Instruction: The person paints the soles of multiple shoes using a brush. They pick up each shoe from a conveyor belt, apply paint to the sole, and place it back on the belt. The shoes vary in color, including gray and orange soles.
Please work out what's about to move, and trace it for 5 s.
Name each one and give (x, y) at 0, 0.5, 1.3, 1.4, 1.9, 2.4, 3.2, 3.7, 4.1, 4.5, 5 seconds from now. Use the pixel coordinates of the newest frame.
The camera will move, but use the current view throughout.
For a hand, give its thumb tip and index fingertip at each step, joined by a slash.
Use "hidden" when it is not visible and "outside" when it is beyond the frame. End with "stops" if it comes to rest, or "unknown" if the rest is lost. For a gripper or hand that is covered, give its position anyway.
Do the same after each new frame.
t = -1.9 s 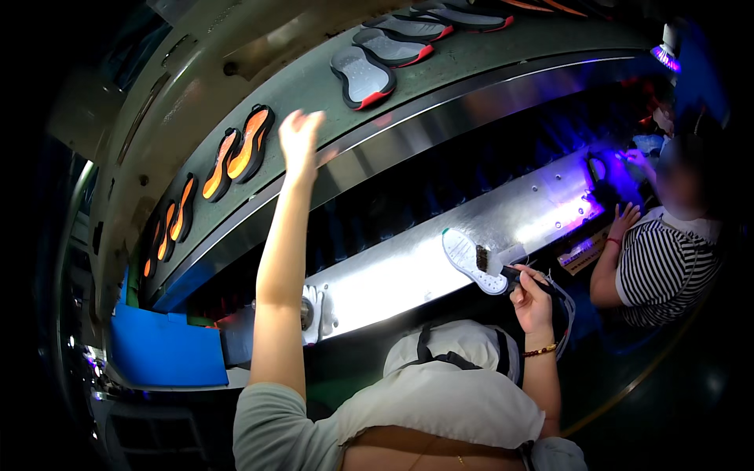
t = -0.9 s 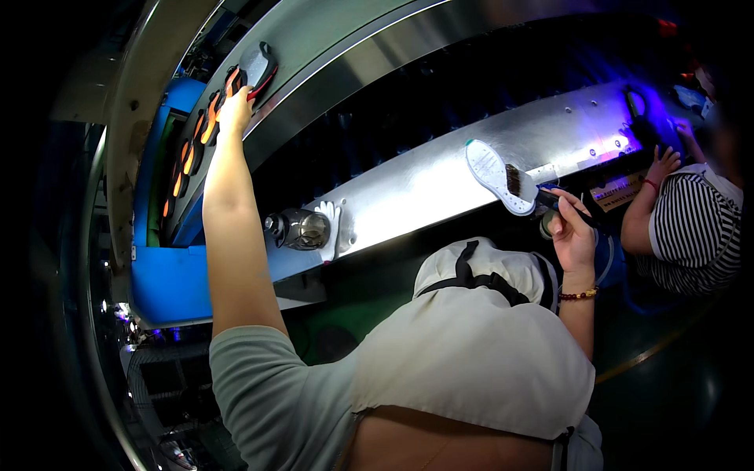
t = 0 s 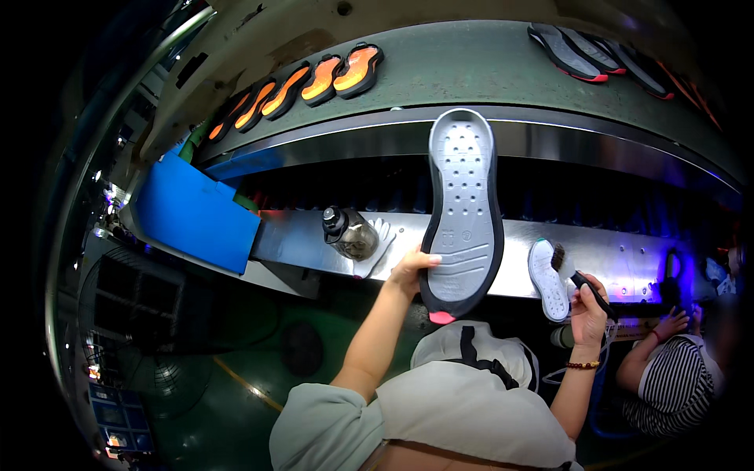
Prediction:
gray shoe sole with black rim and red tip: (462, 214) (489, 266) (490, 268) (506, 276) (498, 250) (482, 212) (517, 179) (523, 183) (526, 180) (553, 243) (532, 259)
black-handled brush with feed tube: (580, 280) (537, 250) (537, 280) (549, 224) (527, 302) (534, 303) (535, 283) (535, 279) (531, 288) (553, 285) (574, 291)
left hand: (438, 262)/(452, 234) (448, 220)/(508, 221) (446, 219)/(500, 218) (462, 224)/(518, 228) (443, 209)/(514, 205) (418, 191)/(487, 167) (456, 212)/(510, 203) (469, 205)/(499, 192) (471, 193)/(495, 187) (518, 215)/(537, 227) (498, 225)/(513, 242)
right hand: (584, 288)/(585, 275) (546, 257)/(544, 242) (533, 285)/(532, 275) (550, 231)/(547, 220) (526, 311)/(523, 297) (534, 316)/(532, 302) (541, 292)/(541, 279) (544, 286)/(543, 272) (539, 302)/(536, 288) (558, 298)/(549, 285) (573, 296)/(563, 291)

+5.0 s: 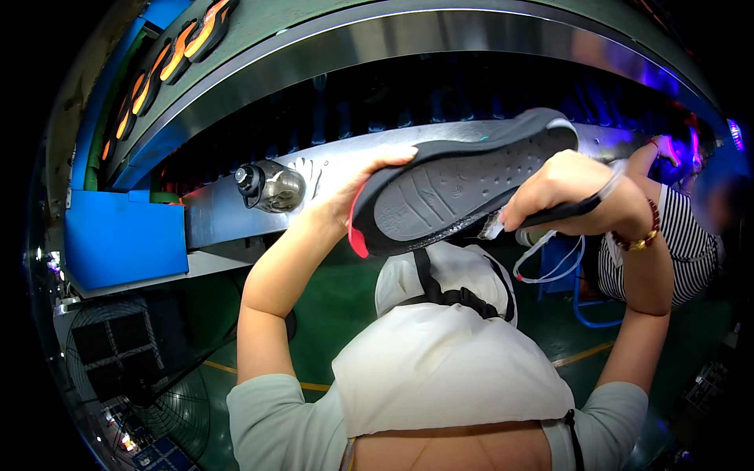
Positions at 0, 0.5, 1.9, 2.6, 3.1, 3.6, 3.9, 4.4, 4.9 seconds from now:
gray shoe sole with black rim and red tip: (462, 185) (424, 135) (382, 98) (469, 83) (465, 152) (443, 166) (433, 159) (463, 138) (455, 161)
black-handled brush with feed tube: (528, 218) (513, 177) (504, 175) (489, 167) (516, 201) (528, 194) (534, 187) (494, 146) (502, 161)
left hand: (406, 148)/(434, 162) (350, 122)/(416, 108) (305, 106)/(381, 64) (387, 102)/(424, 94) (427, 113)/(450, 136) (395, 130)/(410, 150) (349, 144)/(369, 152) (394, 135)/(422, 138) (410, 147)/(445, 152)
right hand: (527, 224)/(512, 219) (518, 194)/(512, 169) (502, 191)/(499, 174) (501, 184)/(494, 165) (526, 217)/(517, 205) (538, 211)/(527, 202) (540, 207)/(531, 194) (505, 155)/(494, 141) (488, 149)/(487, 139)

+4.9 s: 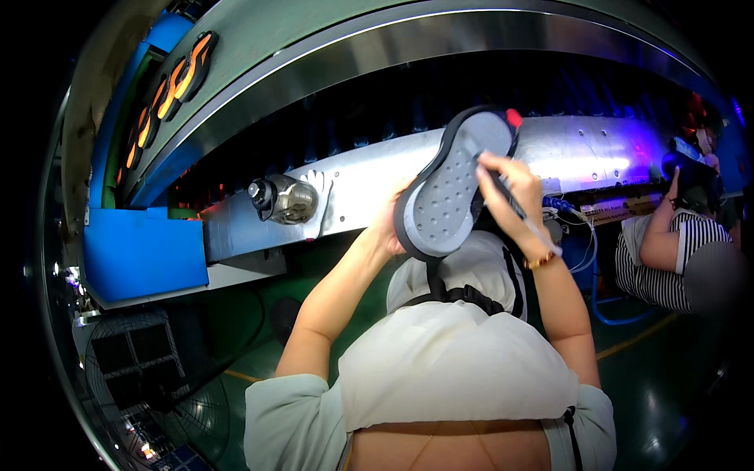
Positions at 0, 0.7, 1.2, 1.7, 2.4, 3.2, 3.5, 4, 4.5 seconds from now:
gray shoe sole with black rim and red tip: (455, 184) (301, 64) (277, 7) (277, 7) (277, 7) (272, 5) (264, 8) stops
black-handled brush with feed tube: (501, 186) (556, 194) (550, 205) (544, 193) (552, 193) (546, 192) (547, 197) (546, 206) (537, 195)
left hand: (408, 173)/(444, 176) (248, 95)/(318, 60) (286, 100)/(296, 99) (348, 176)/(351, 182) (261, 140)/(278, 143) (287, 21)/(218, 39) (287, 11)/outside outside outside
right hand: (486, 174)/(486, 163) (575, 205)/(569, 194) (566, 214)/(562, 204) (562, 200)/(556, 191) (569, 201)/(563, 191) (562, 202)/(557, 192) (562, 207)/(558, 198) (562, 216)/(558, 208) (553, 202)/(548, 193)

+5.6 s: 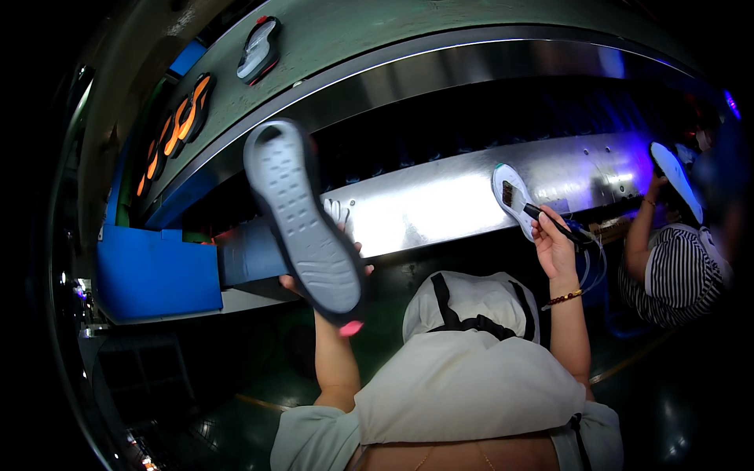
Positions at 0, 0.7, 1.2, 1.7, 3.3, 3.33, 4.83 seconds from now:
gray shoe sole with black rim and red tip: (304, 224) (310, 249) (410, 223) (478, 226) (424, 209) (422, 208) (478, 227)
black-handled brush with feed tube: (531, 210) (537, 213) (531, 219) (499, 170) (487, 187) (485, 191) (510, 206)
left hand: (285, 283)/(325, 227) (271, 282)/(290, 217) (348, 214)/(396, 194) (419, 198)/(474, 188) (388, 165)/(435, 152) (388, 165)/(435, 152) (412, 189)/(469, 179)
right hand: (544, 218)/(541, 207) (547, 220)/(547, 208) (541, 225)/(539, 209) (496, 172)/(493, 162) (468, 196)/(466, 180) (466, 197)/(466, 181) (492, 220)/(488, 200)

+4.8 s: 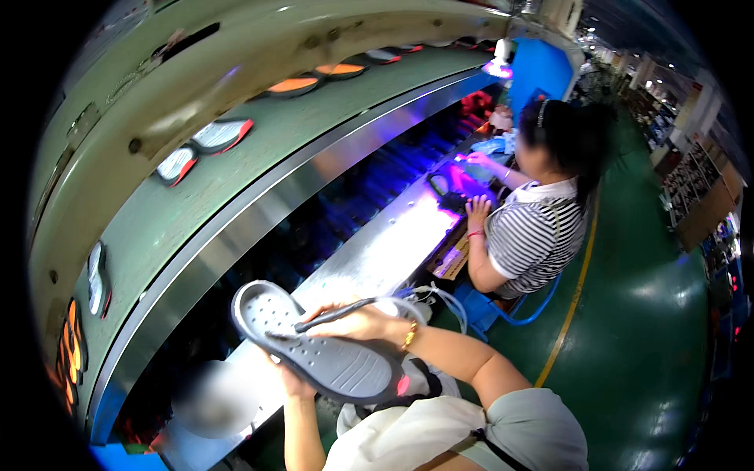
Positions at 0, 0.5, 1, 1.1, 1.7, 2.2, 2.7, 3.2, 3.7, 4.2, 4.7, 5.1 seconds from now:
gray shoe sole with black rim and red tip: (318, 344) (300, 347) (270, 346) (262, 350) (238, 343) (235, 330) (236, 315) (242, 314) (238, 315) (289, 331) (309, 370) (302, 365)
black-handled brush with feed tube: (320, 319) (320, 349) (294, 341) (309, 366) (333, 370) (333, 344) (317, 377) (308, 355) (308, 356) (318, 371) (362, 364) (343, 332)
left hand: (256, 346)/(289, 317) (241, 349)/(279, 314) (211, 371)/(241, 322) (207, 372)/(237, 319) (182, 371)/(204, 318) (166, 344)/(191, 300) (222, 374)/(237, 328) (223, 368)/(233, 334) (216, 363)/(225, 337) (240, 342)/(261, 327) (276, 361)/(297, 349) (261, 371)/(279, 351)
right hand: (314, 336)/(304, 325) (324, 351)/(313, 343) (306, 352)/(297, 346) (317, 369)/(305, 364) (343, 369)/(331, 364) (347, 342)/(334, 335) (325, 375)/(314, 367) (320, 358)/(308, 353) (320, 360)/(311, 354) (340, 378)/(325, 375) (370, 363)/(358, 366) (359, 338)/(345, 338)

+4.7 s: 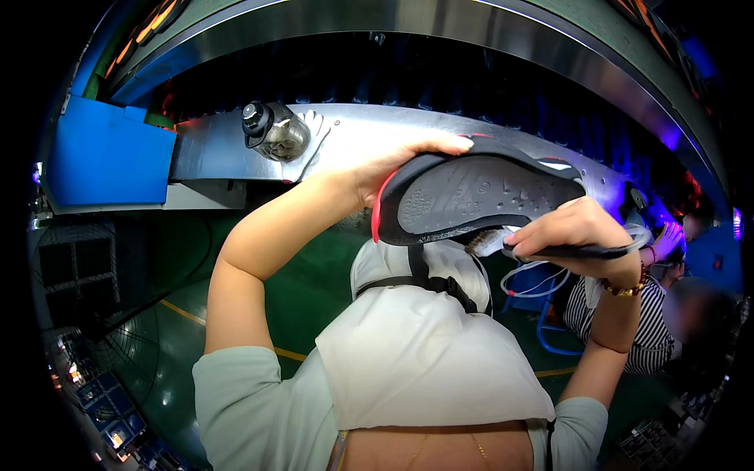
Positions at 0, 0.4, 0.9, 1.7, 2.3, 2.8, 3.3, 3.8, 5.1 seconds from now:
gray shoe sole with black rim and red tip: (477, 192) (473, 179) (447, 151) (453, 172) (428, 124) (407, 102) (505, 113) (503, 191) (481, 169)
black-handled brush with feed tube: (530, 247) (546, 202) (510, 170) (525, 171) (519, 206) (521, 247) (513, 234) (530, 266) (522, 206)
left hand: (468, 148)/(482, 161) (433, 138)/(459, 141) (403, 101)/(472, 114) (404, 127)/(491, 154) (352, 103)/(467, 89) (321, 87)/(452, 53) (428, 124)/(468, 123) (497, 162)/(496, 179) (427, 147)/(448, 157)
right hand: (534, 254)/(526, 245) (549, 224)/(543, 209) (515, 182)/(516, 164) (517, 185)/(523, 164) (511, 232)/(515, 217) (517, 258)/(518, 240) (510, 261)/(509, 244) (532, 277)/(525, 269) (542, 216)/(539, 195)

